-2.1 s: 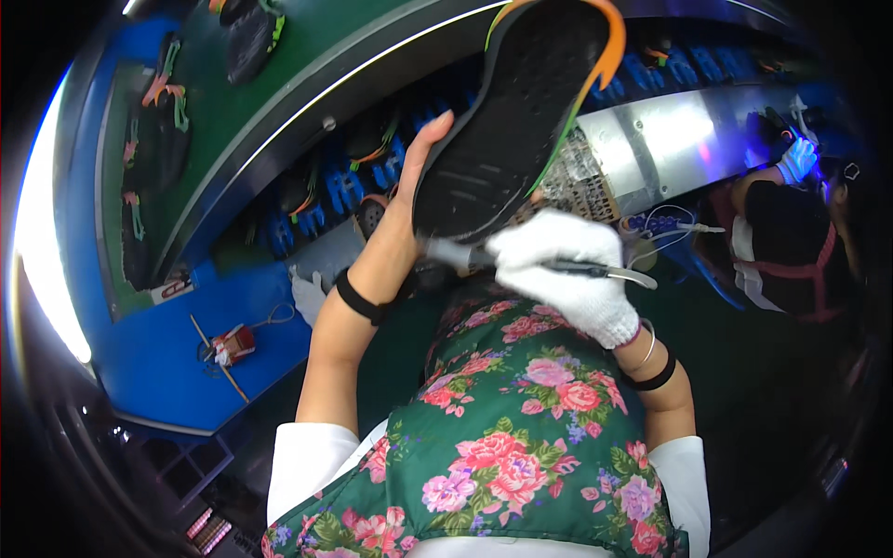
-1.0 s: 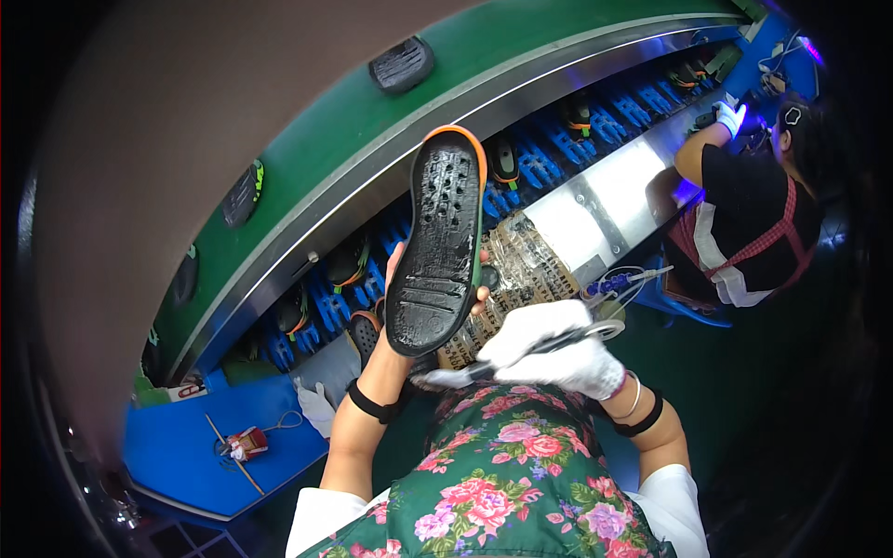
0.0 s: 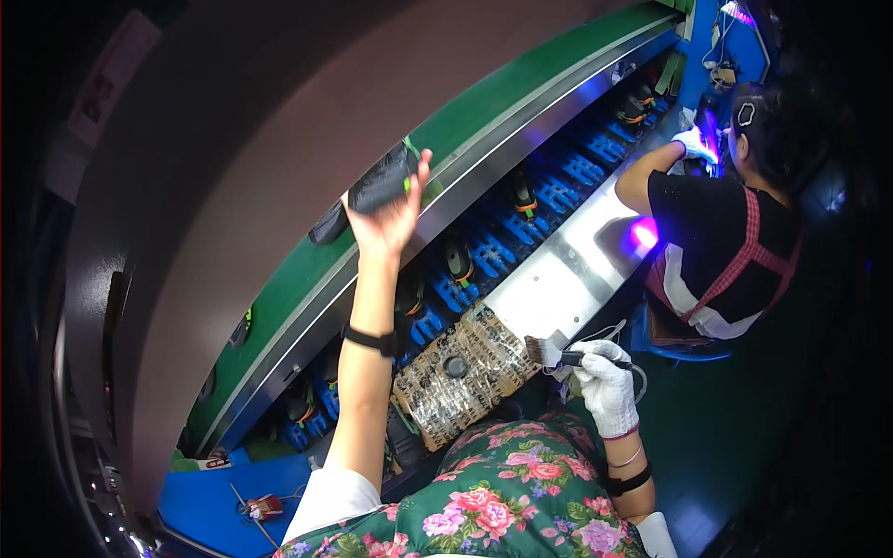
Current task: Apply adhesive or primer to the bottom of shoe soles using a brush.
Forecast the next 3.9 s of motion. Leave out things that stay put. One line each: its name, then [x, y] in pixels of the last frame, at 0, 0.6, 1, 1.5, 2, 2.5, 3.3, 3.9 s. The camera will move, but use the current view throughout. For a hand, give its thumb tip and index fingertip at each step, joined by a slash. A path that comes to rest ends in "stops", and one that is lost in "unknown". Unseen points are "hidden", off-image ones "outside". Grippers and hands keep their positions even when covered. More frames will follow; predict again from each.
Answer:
adhesive brush with tube: [575, 359] [583, 323] [585, 304] [603, 304] [593, 318] [493, 348] [435, 369] [382, 394]
black sole with orange and green trim: [385, 179] [387, 149] stops
black sole with orange and green trim: hidden hidden hidden [502, 48] [417, 134] [435, 381] [424, 382] [411, 387]
left hand: [342, 172]/[402, 145] [404, 130]/[457, 121] [537, 62]/[519, 50] [491, 53]/[484, 48] [323, 154]/[316, 150] [396, 304]/[398, 312] [370, 373]/[426, 359] [360, 389]/[413, 358]
right hand: [589, 362]/[591, 351] [593, 325]/[597, 315] [600, 308]/[602, 299] [605, 308]/[602, 300] [595, 318]/[596, 312] [496, 357]/[488, 339] [431, 381]/[429, 364] [401, 407]/[376, 387]

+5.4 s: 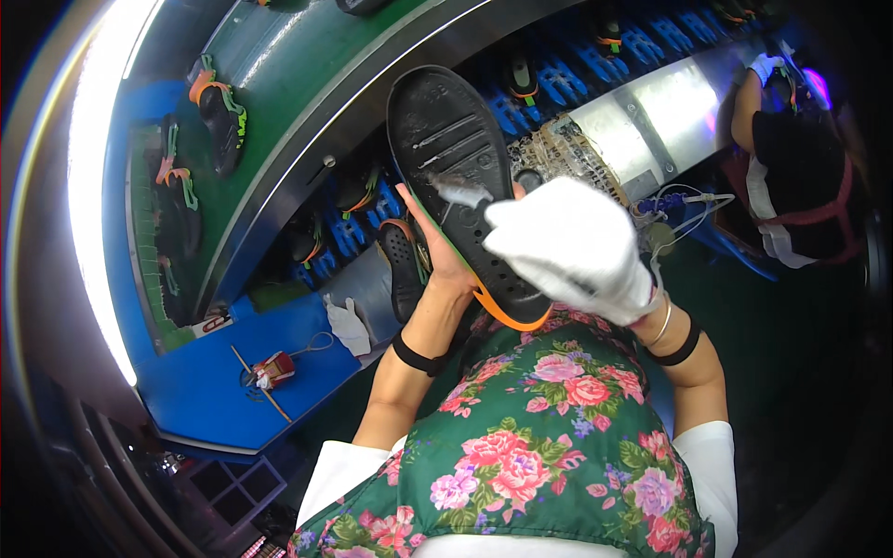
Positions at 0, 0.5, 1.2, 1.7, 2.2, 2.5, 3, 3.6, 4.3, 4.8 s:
adhesive brush with tube: [513, 223] [511, 277] [522, 277] [523, 273] [529, 273] [531, 275] [537, 274] [544, 268] [535, 276] [518, 294]
black sole with orange and green trim: [467, 195] [443, 181] [426, 164] [422, 151] [426, 143] [428, 139] [445, 135] [432, 137] [486, 152] [532, 175]
left hand: [389, 194]/[477, 159] [364, 190]/[481, 153] [338, 187]/[457, 130] [328, 168]/[463, 123] [322, 160]/[465, 108] [324, 155]/[467, 103] [341, 141]/[478, 102] [337, 146]/[471, 111] [364, 119]/[517, 106] [466, 112]/[541, 153]
right hand: [517, 258]/[499, 241] [519, 292]/[503, 275] [529, 292]/[517, 279] [530, 291]/[519, 274] [534, 291]/[528, 271] [531, 291]/[531, 278] [541, 294]/[539, 282] [544, 278]/[546, 272] [536, 297]/[530, 282] [531, 320]/[506, 310]

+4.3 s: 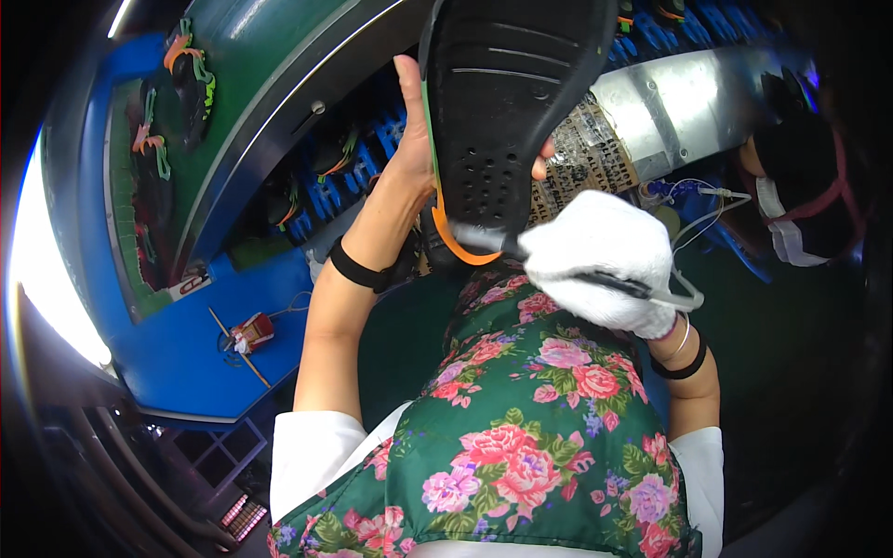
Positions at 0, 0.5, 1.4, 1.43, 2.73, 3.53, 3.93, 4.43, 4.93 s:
adhesive brush with tube: [544, 259] [521, 276] [602, 180] [597, 181] [554, 156] [564, 201] [584, 199] [567, 243] [582, 252]
black sole with orange and green trim: [500, 112] [548, 144] [531, 143] [532, 146] [525, 141] [494, 104] [473, 86] [469, 75] [472, 73]
left hand: [360, 65]/[541, 66] [481, 65]/[559, 121] [534, 173]/[557, 165] [535, 180]/[558, 173] [458, 154]/[561, 146] [427, 112]/[550, 71] [416, 93]/[542, 53] [409, 86]/[532, 46] [402, 83]/[547, 49]
right hand: [542, 283]/[538, 267] [533, 305]/[508, 293] [599, 187]/[595, 172] [598, 189]/[594, 175] [558, 207]/[547, 174] [564, 221]/[566, 204] [579, 219]/[591, 207] [564, 261]/[564, 250] [576, 272]/[584, 263]

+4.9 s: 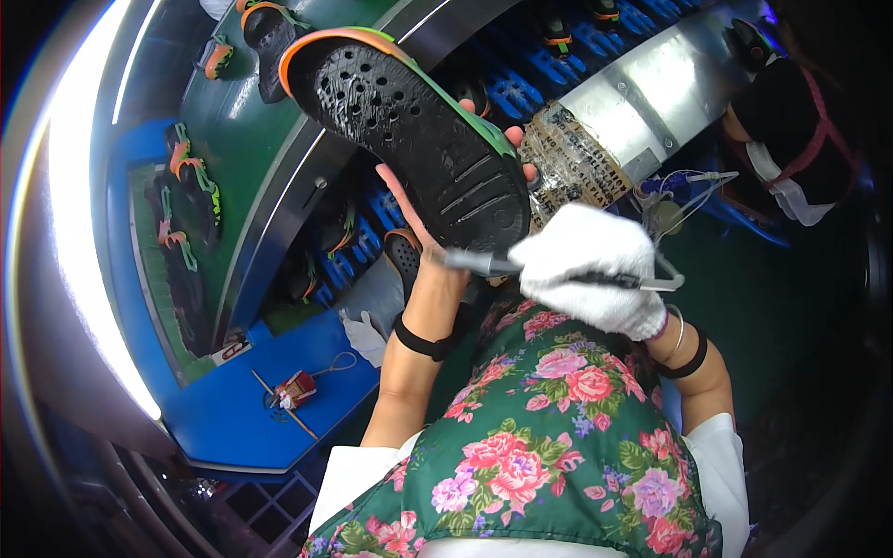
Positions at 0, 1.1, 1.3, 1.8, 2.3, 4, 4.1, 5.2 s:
adhesive brush with tube: [530, 269] [503, 316] [507, 276] [516, 298] [502, 292] [539, 232] [535, 240] [663, 195]
black sole with orange and green trim: [416, 144] [520, 156] [526, 161] [524, 180] [511, 164] [506, 129] [508, 129] outside
left hand: [367, 165]/[469, 103] [433, 158]/[493, 147] [441, 159]/[484, 153] [462, 155]/[501, 159] [436, 152]/[480, 150] [432, 137]/[505, 125] [433, 133]/[505, 125] outside
right hand: [532, 287]/[531, 278] [524, 329]/[496, 323] [532, 305]/[501, 301] [539, 319]/[509, 313] [516, 313]/[499, 302] [540, 260]/[538, 249] [536, 263]/[531, 254] [670, 199]/[668, 180]

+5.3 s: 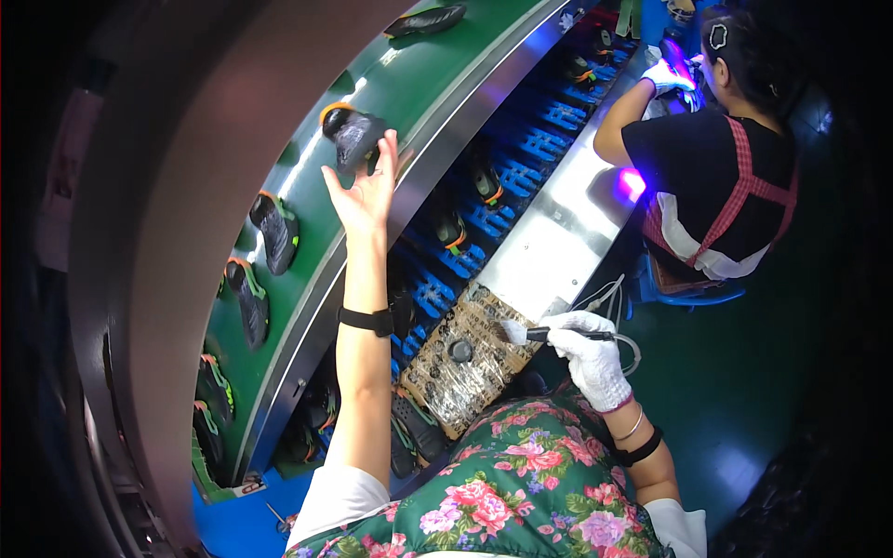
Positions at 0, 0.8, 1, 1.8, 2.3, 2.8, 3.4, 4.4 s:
adhesive brush with tube: [553, 333] [568, 299] [583, 300] [532, 341] [515, 359] [412, 403] [407, 403] [381, 403]
black sole with orange and green trim: [354, 137] [317, 144] stops
black sole with orange and green trim: [426, 21] [426, 21] [409, 17] [421, 55] [320, 360] [410, 438] [403, 413] [403, 391]
left hand: [323, 167]/[371, 133] [454, 32]/[424, 26] [449, 36]/[418, 17] [399, 87]/[394, 84] [232, 325]/[232, 304] [365, 372]/[397, 367] [359, 395]/[422, 385] [366, 398]/[415, 368]
right hand: [557, 337]/[553, 326] [572, 302]/[572, 293] [582, 306]/[582, 295] [535, 344]/[532, 335] [511, 363]/[510, 352] [413, 412]/[408, 395] [406, 416]/[402, 395] [405, 425]/[383, 407]

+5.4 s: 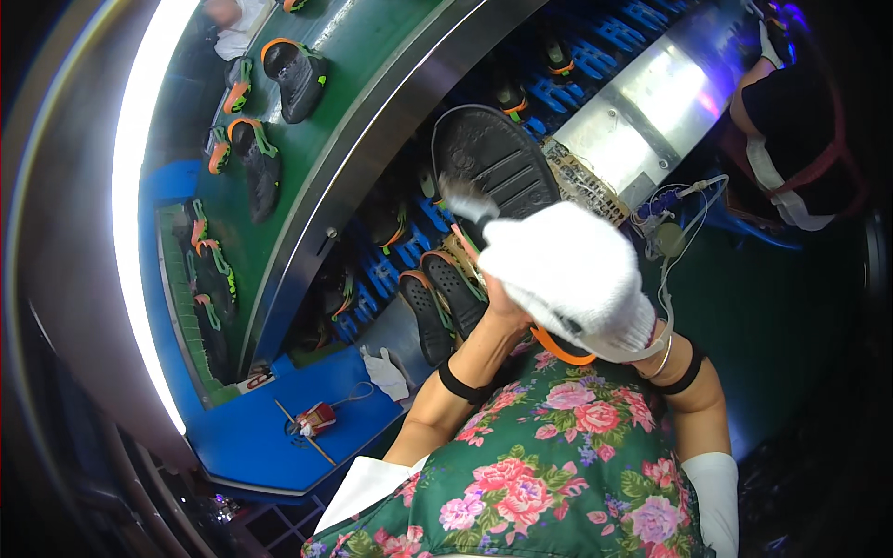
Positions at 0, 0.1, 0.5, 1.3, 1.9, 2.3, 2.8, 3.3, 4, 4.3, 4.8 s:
adhesive brush with tube: [505, 244] [502, 264] [516, 257] [539, 274] [550, 285] [550, 284] [547, 289] [555, 294] [558, 300] [558, 302] [578, 283]
black sole with orange and green trim: [511, 230] [501, 229] [498, 220] [477, 214] [466, 201] [455, 195] [449, 185] [454, 174] [448, 166] [460, 163] [460, 165]
left hand: [470, 241]/[519, 210] [473, 239]/[521, 215] [445, 240]/[516, 218] [415, 221]/[521, 193] [389, 221]/[497, 176] [382, 212]/[493, 168] [367, 207]/[487, 163] [366, 193]/[490, 156] [361, 195]/[485, 146] [367, 188]/[492, 142] [372, 182]/[497, 140]
right hand: [516, 277]/[496, 256] [512, 288]/[495, 267] [530, 279]/[514, 257] [544, 301]/[527, 291] [555, 312]/[542, 296] [554, 308]/[547, 293] [551, 309]/[547, 295] [558, 310]/[554, 297] [562, 315]/[557, 301] [564, 322]/[550, 310] [579, 308]/[581, 294]

